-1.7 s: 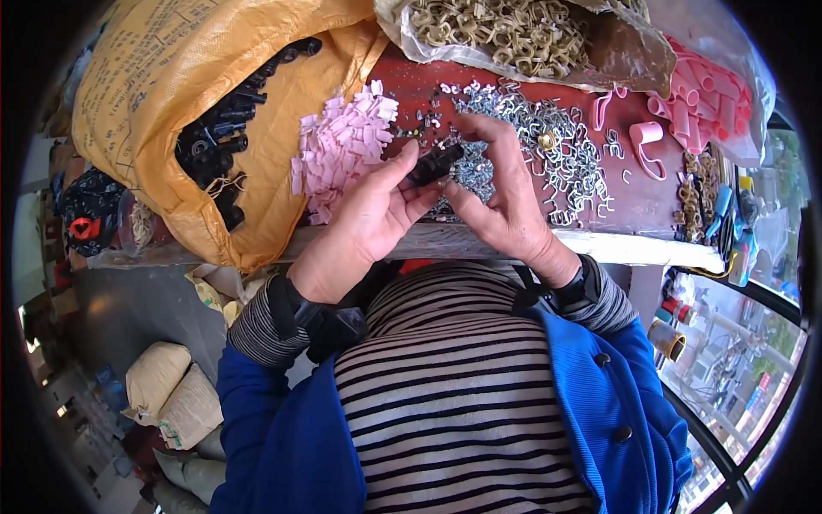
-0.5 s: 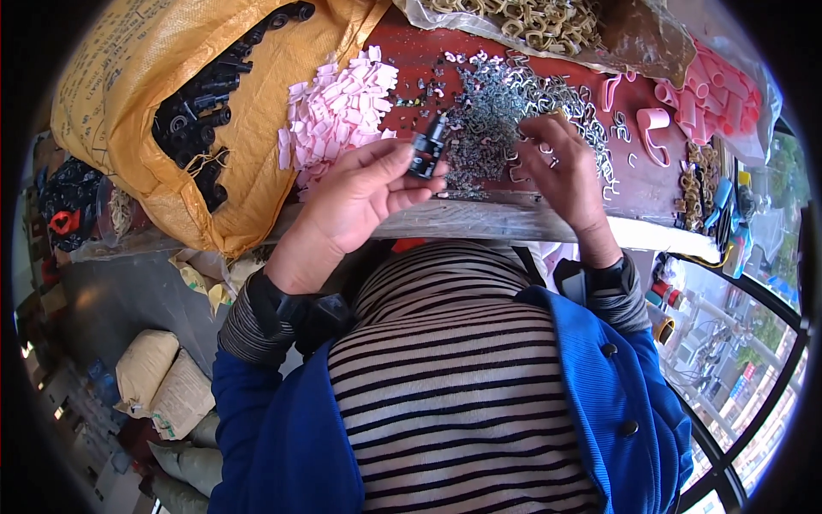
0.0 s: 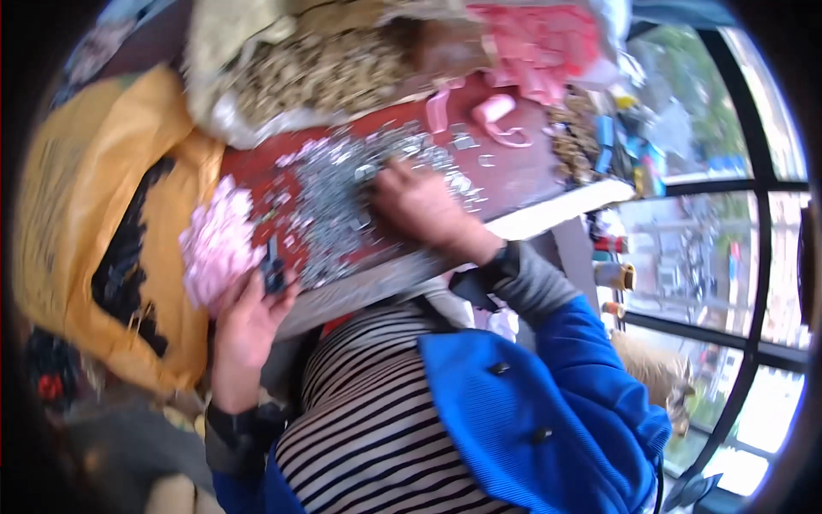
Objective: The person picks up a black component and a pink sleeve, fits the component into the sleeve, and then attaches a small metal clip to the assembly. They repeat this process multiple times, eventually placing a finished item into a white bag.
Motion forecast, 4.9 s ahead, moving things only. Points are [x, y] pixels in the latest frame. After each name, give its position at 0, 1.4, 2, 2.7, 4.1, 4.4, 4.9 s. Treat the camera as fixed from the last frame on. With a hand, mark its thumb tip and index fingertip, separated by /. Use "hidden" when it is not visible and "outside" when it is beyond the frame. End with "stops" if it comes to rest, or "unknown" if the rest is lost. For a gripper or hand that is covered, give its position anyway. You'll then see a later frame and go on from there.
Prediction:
black plastic component: [272, 269] [334, 216] [338, 211] [347, 238] [358, 214] [381, 233] [418, 249]
beige plastic clip: [398, 161] [398, 161] [398, 161] [398, 161] [374, 217] [395, 228] [424, 259]
left hand: [255, 274]/[275, 264] [314, 222]/[332, 217] [318, 220]/[331, 212] [327, 248]/[341, 236] [352, 236]/[357, 214] [376, 245]/[379, 224] [415, 259]/[412, 246]
right hand: [386, 195]/[390, 186] [366, 210]/[376, 207] [373, 218]/[375, 219] [367, 250]/[365, 241] [387, 219]/[378, 217] [420, 235]/[413, 229] [456, 265]/[443, 259]

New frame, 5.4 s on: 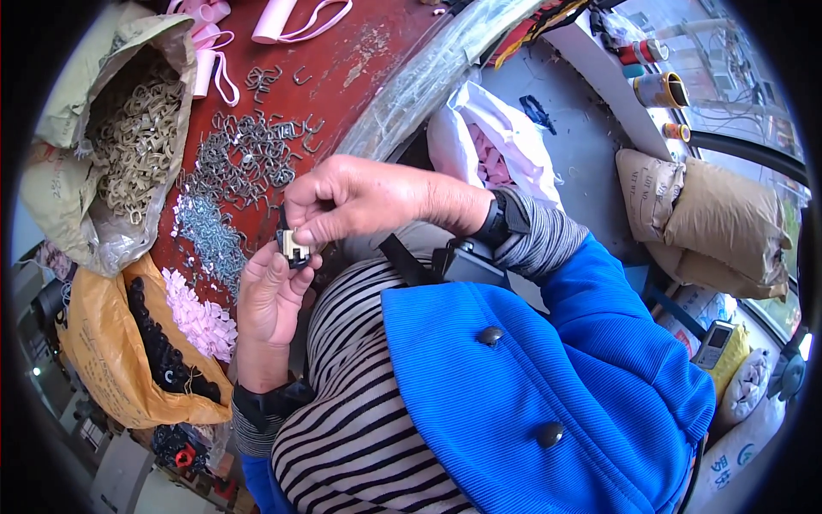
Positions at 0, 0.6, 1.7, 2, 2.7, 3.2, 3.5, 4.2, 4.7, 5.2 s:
black plastic component: [292, 240] [302, 221] [299, 205] [298, 209] [300, 213] [305, 212] [307, 209] [215, 304] [200, 350] [194, 345]
beige plastic clip: [294, 245] [309, 232] [297, 218] [297, 223] [300, 226] [305, 226] [309, 224] [230, 301] [212, 345] [205, 339]
white bag of pink handles: [491, 148] [491, 148] [491, 148] [499, 154] [533, 154] [505, 152] [508, 155] [432, 204] stops
left hand: [275, 255]/[292, 235] [290, 229]/[307, 214] [291, 208]/[307, 197] [290, 213]/[304, 199] [292, 215]/[307, 203] [297, 219]/[312, 202] [299, 215]/[317, 200] [211, 314]/[220, 298] [199, 358]/[203, 345] [193, 353]/[193, 338]
right hand: [301, 241]/[311, 234] [330, 235]/[349, 210] [636, 145]/[637, 146] [542, 140]/[549, 128] [554, 182]/[553, 182] [430, 185]/[435, 182] [469, 187]/[462, 189] [331, 118]/[315, 109] [191, 279]/[182, 277] [192, 300]/[185, 294]

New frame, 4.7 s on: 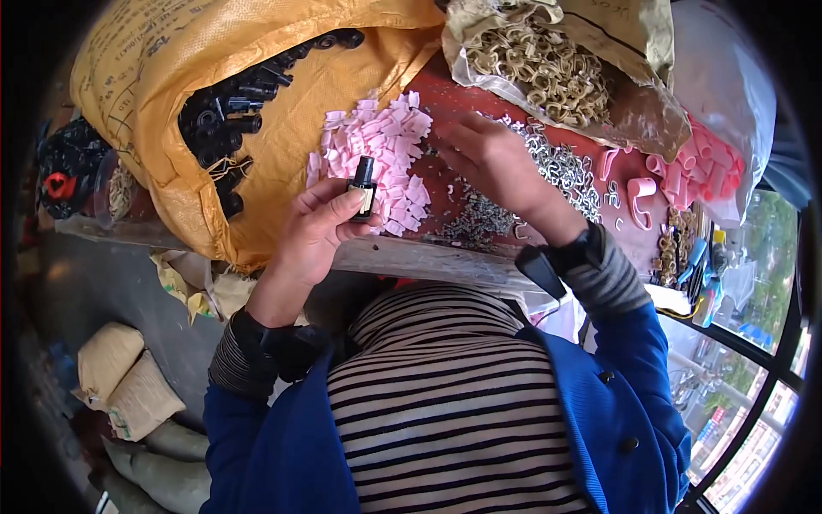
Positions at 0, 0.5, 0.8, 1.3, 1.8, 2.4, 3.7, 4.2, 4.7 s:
black plastic component: [362, 189] [369, 177] [484, 184] [527, 212] [513, 238] [539, 220] [522, 241] [514, 238] [537, 280]
small pink plastic button: hidden hidden [491, 214] [529, 211] [521, 231] [534, 214] [527, 246] [524, 240] hidden
pink sleeve with strap: [641, 188] [641, 188] [641, 188] [641, 188] [641, 188] [641, 188] [567, 257] [556, 257] [556, 303]
left hand: [353, 191]/[366, 189] [362, 181]/[373, 171] [470, 191]/[476, 186] [513, 208]/[521, 207] [513, 216]/[522, 230] [535, 217]/[538, 214] [532, 251]/[532, 237] [533, 249]/[532, 232] [544, 285]/[549, 254]
right hand: [452, 154]/[448, 139] [431, 161]/[434, 148] [504, 218]/[499, 199] [529, 224]/[536, 197] [519, 247]/[532, 210] [617, 196]/[636, 179] [555, 267]/[562, 243] [537, 273]/[545, 237] [547, 338]/[539, 264]

